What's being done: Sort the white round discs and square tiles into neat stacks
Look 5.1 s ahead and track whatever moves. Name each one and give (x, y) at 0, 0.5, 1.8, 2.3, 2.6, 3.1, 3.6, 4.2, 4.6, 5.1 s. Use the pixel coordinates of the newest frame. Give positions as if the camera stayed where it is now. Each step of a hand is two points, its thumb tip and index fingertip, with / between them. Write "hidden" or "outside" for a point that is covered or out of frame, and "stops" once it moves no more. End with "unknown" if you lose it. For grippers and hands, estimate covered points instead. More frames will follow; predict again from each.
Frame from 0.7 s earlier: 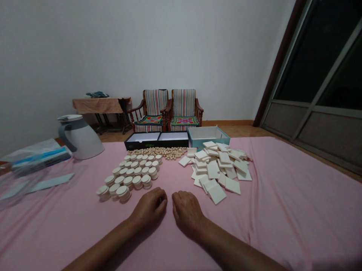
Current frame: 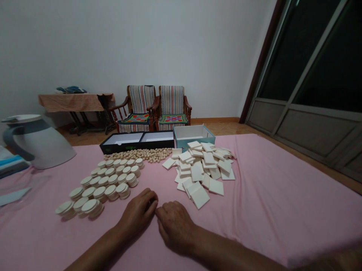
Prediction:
pile of white square tiles: (200, 169) (200, 169) (200, 173) (197, 177) (195, 180) (188, 184) (186, 188) (189, 191) stops
left hand: (155, 201)/(157, 205) (162, 193)/(164, 194) (193, 145)/(191, 150) (182, 154)/(184, 160) (176, 161)/(176, 167) (167, 175)/(169, 174) (172, 158)/(173, 156) (177, 155)/(177, 156) (181, 155)/(181, 159) (188, 162)/(188, 168)
right hand: (162, 223)/(158, 219) (176, 224)/(172, 222) (200, 143)/(204, 145) (193, 153)/(196, 149) (187, 161)/(191, 155) (178, 178)/(183, 163) (194, 156)/(192, 152) (188, 155)/(189, 155) (190, 157)/(190, 159) (194, 169)/(188, 168)

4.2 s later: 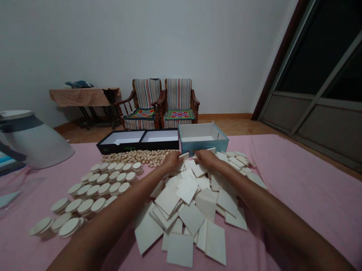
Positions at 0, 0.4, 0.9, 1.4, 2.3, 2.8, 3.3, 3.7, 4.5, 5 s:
pile of white square tiles: (195, 202) (194, 205) (197, 213) (196, 215) (201, 217) (203, 217) (203, 217) (203, 216) stops
left hand: (182, 159)/(182, 160) (187, 160)/(186, 164) (195, 174)/(195, 180) (190, 183)/(194, 184) (191, 181)/(193, 184) (179, 184)/(182, 184) (179, 184)/(182, 185) (195, 171)/(196, 172) (211, 183)/(213, 179) (206, 181)/(209, 176)
right hand: (195, 160)/(195, 159) (197, 163)/(197, 165) (204, 185)/(195, 182) (213, 153)/(209, 149) (231, 170)/(226, 172) (229, 157)/(232, 157) unknown

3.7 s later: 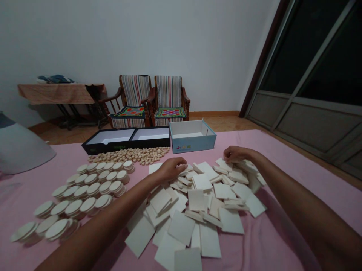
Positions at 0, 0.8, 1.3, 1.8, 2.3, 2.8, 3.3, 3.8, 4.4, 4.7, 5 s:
white square tile: hidden hidden hidden (204, 156) (173, 158) (176, 161) (176, 161) (176, 161) (176, 161) (176, 161) hidden
white square tile: hidden hidden hidden hidden hidden hidden hidden (191, 161) (192, 163) (188, 157) (176, 158)
left hand: (186, 166)/(187, 167) (200, 176)/(203, 172) (196, 174)/(198, 170) (161, 180)/(163, 179) (158, 187)/(161, 189) (157, 189)/(160, 190) (157, 183)/(161, 179) (171, 166)/(169, 164) (176, 167)/(177, 157) (174, 168)/(176, 155) (174, 168)/(175, 152)
right hand: (228, 164)/(227, 163) (234, 171)/(227, 169) (225, 175)/(209, 165) (207, 161)/(204, 155) (172, 163)/(176, 158) (179, 172)/(181, 170) (189, 175)/(186, 177) (190, 165)/(194, 165) (199, 170)/(188, 160) (190, 165)/(186, 156) (181, 162)/(177, 152)

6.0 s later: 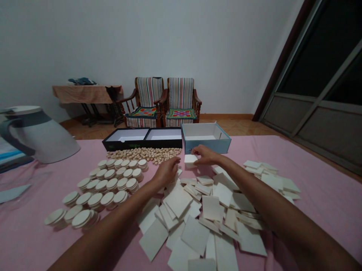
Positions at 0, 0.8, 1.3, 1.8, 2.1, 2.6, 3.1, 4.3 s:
left hand: (175, 166)/(181, 160) (181, 163)/(182, 153) (183, 163)/(186, 154) (184, 164)/(187, 155) (186, 167)/(187, 155) (189, 170)/(188, 158) (190, 170)/(189, 161) (168, 188)/(170, 180)
right hand: (196, 165)/(192, 158) (192, 165)/(193, 159) (199, 159)/(196, 159) (200, 165)/(196, 163) (200, 163)/(196, 158) (193, 170)/(188, 155) (193, 169)/(189, 157) (213, 163)/(214, 158)

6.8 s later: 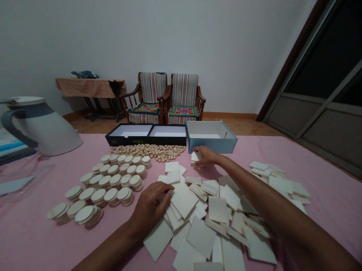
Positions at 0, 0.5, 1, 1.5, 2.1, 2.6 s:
white square tile: hidden hidden (190, 179) (197, 173) (200, 158) (201, 157)
left hand: (171, 193)/(173, 193) (170, 193)/(174, 192) (171, 193)/(173, 193) (171, 192)/(174, 193) (171, 193)/(173, 194) (185, 172)/(187, 165)
right hand: (195, 165)/(192, 152) (195, 165)/(192, 151) (196, 184)/(195, 184) (210, 173)/(195, 172) (202, 183)/(196, 174) (220, 176)/(209, 160)

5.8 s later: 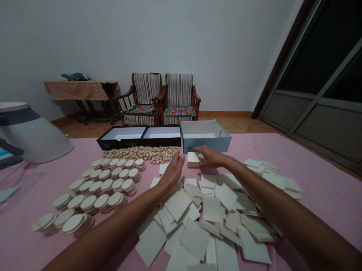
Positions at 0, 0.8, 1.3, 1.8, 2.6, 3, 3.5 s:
white square tile: hidden (208, 155) (208, 156) (207, 157) (210, 162) stops
left hand: (183, 155)/(184, 150) (184, 170)/(185, 162) (196, 166)/(195, 155) (186, 167)/(184, 151) (168, 198)/(170, 186) stops
right hand: (200, 168)/(194, 154) (205, 160)/(210, 157) (199, 161)/(198, 158) (211, 162)/(203, 158) (213, 169)/(209, 157) (216, 161)/(210, 156) (221, 177)/(217, 175)

